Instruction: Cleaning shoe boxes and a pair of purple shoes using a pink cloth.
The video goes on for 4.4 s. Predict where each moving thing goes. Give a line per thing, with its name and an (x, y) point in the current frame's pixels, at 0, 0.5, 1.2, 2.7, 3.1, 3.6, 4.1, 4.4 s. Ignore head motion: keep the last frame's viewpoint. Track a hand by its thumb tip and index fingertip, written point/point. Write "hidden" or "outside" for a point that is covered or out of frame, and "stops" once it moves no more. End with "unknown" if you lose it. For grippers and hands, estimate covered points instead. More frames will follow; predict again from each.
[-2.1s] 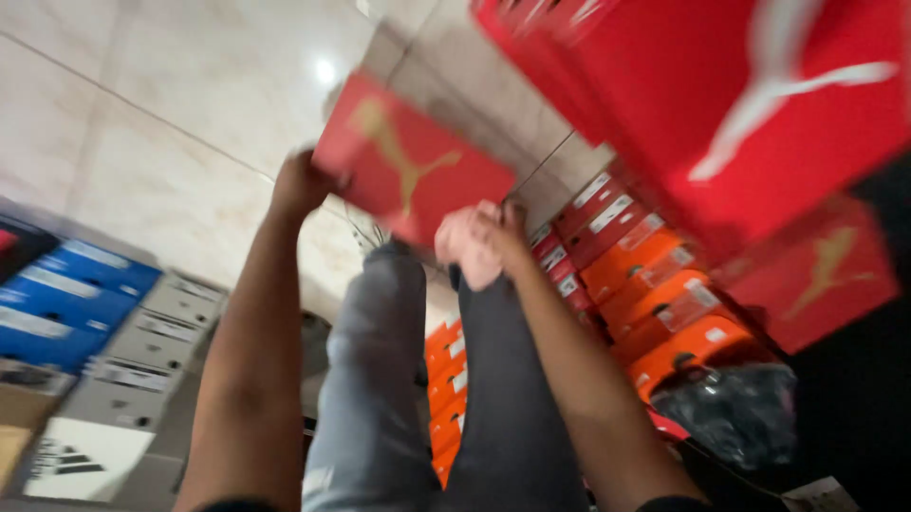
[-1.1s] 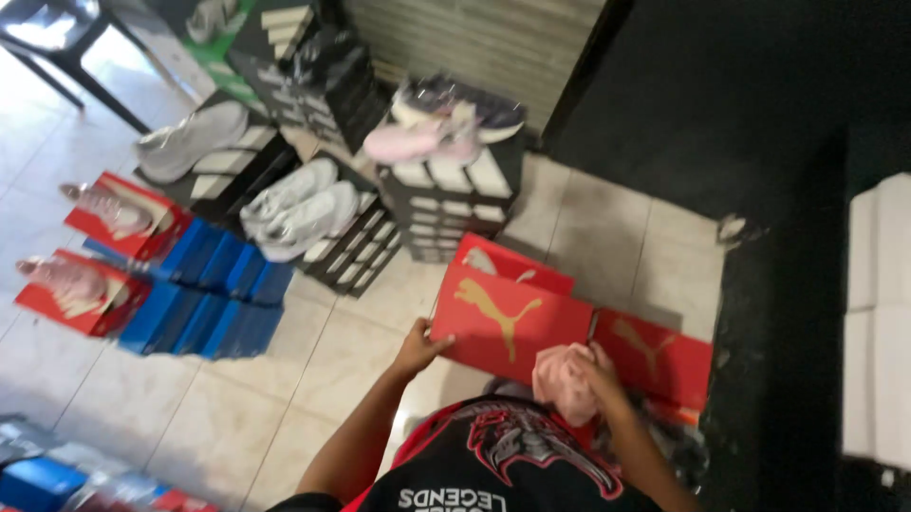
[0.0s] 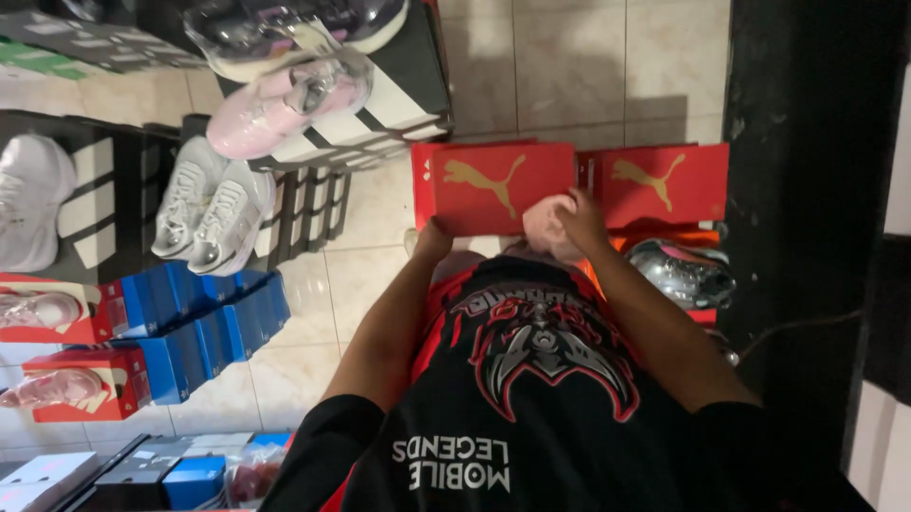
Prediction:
red Puma shoe box with gold logo: (498, 188) (503, 195) (498, 202) (509, 209) (511, 208) (504, 206) stops
pink cloth: (548, 225) (552, 196) (534, 187) (491, 161) (494, 162) (477, 165) (524, 163) (499, 164)
left hand: (454, 226)/(443, 224) (451, 203)/(430, 195) (446, 202)/(431, 190) (450, 212)/(442, 217) (449, 210)/(439, 216) (447, 203)/(433, 197) stops
right hand: (554, 206)/(568, 187) (543, 196)/(574, 165) (523, 199)/(521, 177) (476, 157)/(472, 155) (488, 163)/(481, 165) (463, 159)/(453, 160) (508, 153)/(499, 156) (480, 152)/(478, 158)

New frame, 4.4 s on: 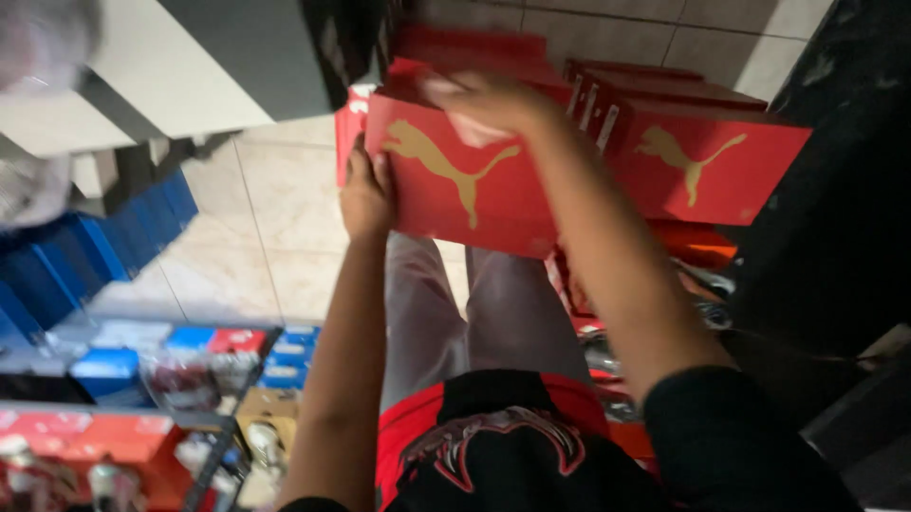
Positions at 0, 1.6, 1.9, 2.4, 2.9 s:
pink cloth: (467, 114) (410, 210) (541, 162) (531, 150) (564, 165)
left hand: (379, 158)/(359, 135) (357, 158)/(362, 119) (387, 150)/(363, 109) (381, 146)/(358, 107) (407, 155)/(358, 110)
right hand: (435, 93)/(436, 88) (389, 232)/(404, 198) (503, 169)/(539, 142) (494, 164)/(528, 128) (547, 161)/(578, 140)

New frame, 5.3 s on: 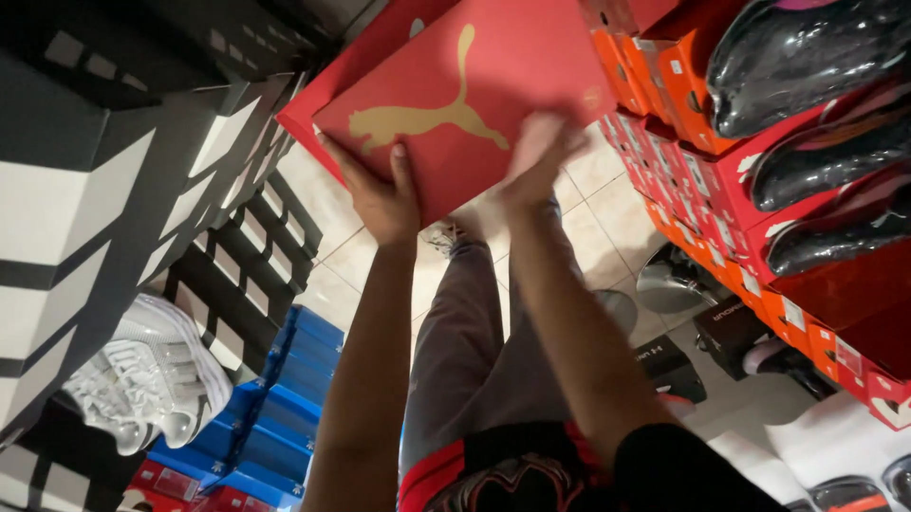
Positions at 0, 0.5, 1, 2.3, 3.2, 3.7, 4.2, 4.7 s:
red Puma shoe box with gold logo: (458, 100) (477, 101) (468, 99) (481, 84) (478, 79) (475, 90) (471, 80) (491, 19)
pink cloth: (541, 149) (482, 190) (438, 232) (315, 127) (384, 223) (357, 160) (408, 254) (387, 85)
left hand: (396, 139)/(317, 128) (412, 141)/(330, 130) (391, 160)/(337, 140) (315, 137)/(346, 109) (393, 217)/(371, 194) (372, 160)/(377, 158) (411, 263)/(406, 242) (464, 28)/(464, 38)
right hand: (551, 135)/(554, 106) (506, 176)/(501, 176) (432, 204)/(437, 188) (485, 116)/(473, 35) (491, 113)/(480, 34) (489, 116)/(478, 37) outside outside

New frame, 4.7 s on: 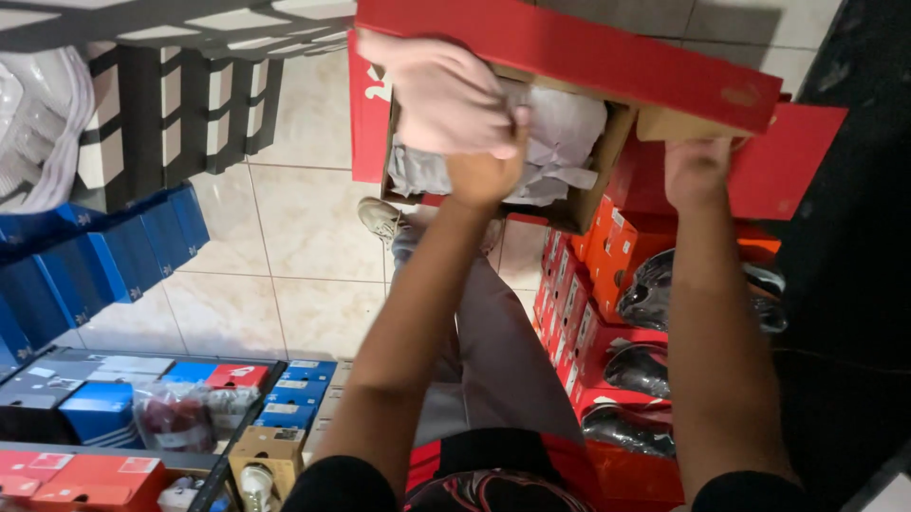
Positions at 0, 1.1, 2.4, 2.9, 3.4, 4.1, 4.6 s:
red Puma shoe box with gold logo: (534, 121) (536, 129) (530, 150) (523, 140) (532, 142) (519, 153) (519, 164)
pink cloth: (444, 97) (652, 92) (523, 62) (642, 122) (510, 19) (535, 60) (464, 66)
left hand: (521, 112)/(514, 117) (664, 134)/(698, 87) (552, 107)/(564, 56) (655, 171)/(679, 125) (544, 44)/outside (568, 99)/(571, 61) (502, 82)/(505, 52)
right hand: (703, 129)/(711, 107) (668, 168)/(660, 143) (644, 207)/(651, 194) (648, 200)/(644, 156) (642, 193)/(640, 157) (628, 196)/(628, 161) (643, 188)/(646, 146)

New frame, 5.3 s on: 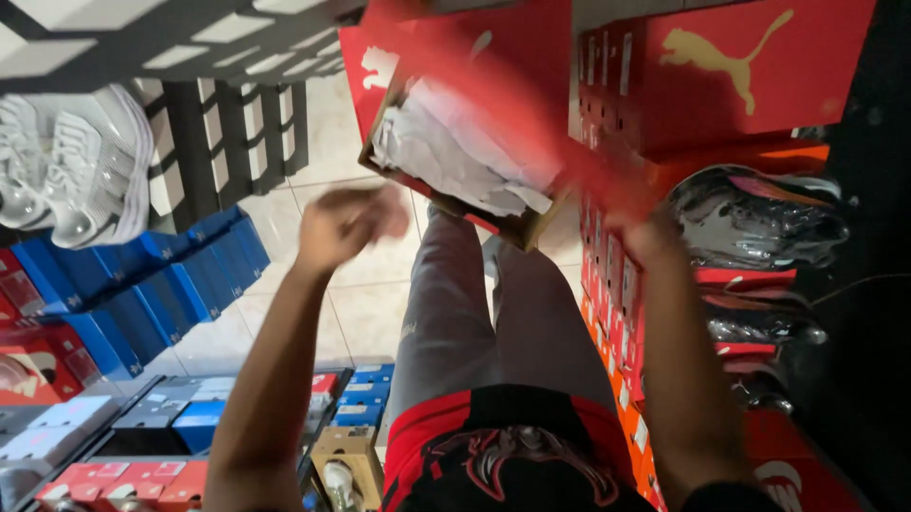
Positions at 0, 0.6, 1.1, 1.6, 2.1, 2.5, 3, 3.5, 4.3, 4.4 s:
red Puma shoe box with gold logo: (484, 135) (476, 140) (477, 158) (732, 123) (774, 93) (772, 90) (787, 108) stops
pink cloth: (384, 213) (385, 177) (381, 178) (605, 205) (651, 170) (661, 160) (540, 173) (578, 364) outside outside
left hand: (373, 210)/(378, 203) (387, 131)/(380, 120) (388, 137)/(382, 121) (610, 161)/(596, 168) (686, 121)/(644, 106) (692, 112)/(682, 106) (516, 103)/(533, 135) (581, 398)/(625, 351) outside outside
right hand: (603, 215)/(612, 200) (529, 138)/(575, 151) (553, 171)/(588, 172) (880, 93)/(872, 94) outside/(905, 50) outside (658, 211)/(631, 204) (566, 366)/(572, 337) outside outside

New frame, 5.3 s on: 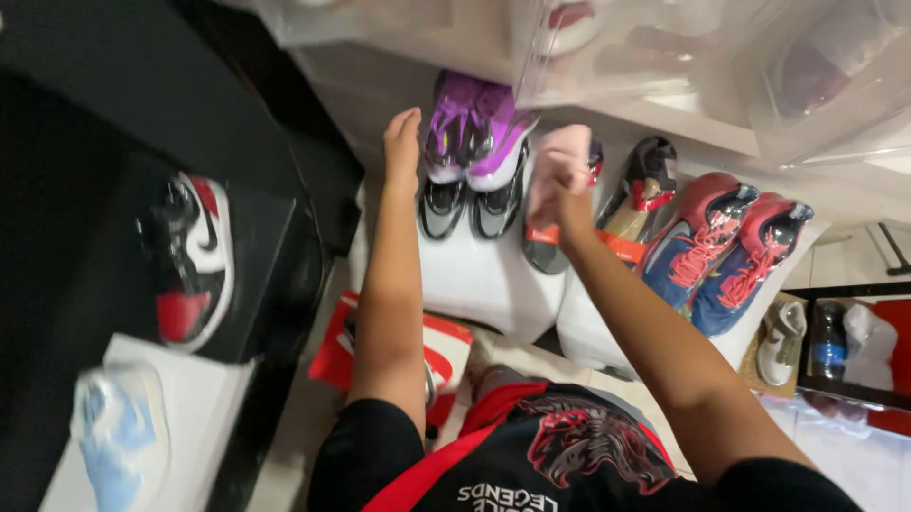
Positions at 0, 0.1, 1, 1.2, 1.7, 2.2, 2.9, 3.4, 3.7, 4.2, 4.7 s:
pink cloth: (558, 171) (533, 154) (696, 332) (825, 451) outside outside outside outside outside outside outside
pair of purple shoes: (474, 128) (474, 123) (612, 288) (730, 388) outside outside outside outside outside outside outside
left hand: (420, 113)/(420, 111) (433, 88)/(435, 100) (573, 330)/(542, 278) (678, 377)/(694, 319) outside outside outside outside outside outside outside
right hand: (555, 181)/(551, 167) (521, 150)/(520, 166) (645, 353)/(641, 358) (734, 447)/(735, 435) outside outside outside outside outside outside outside

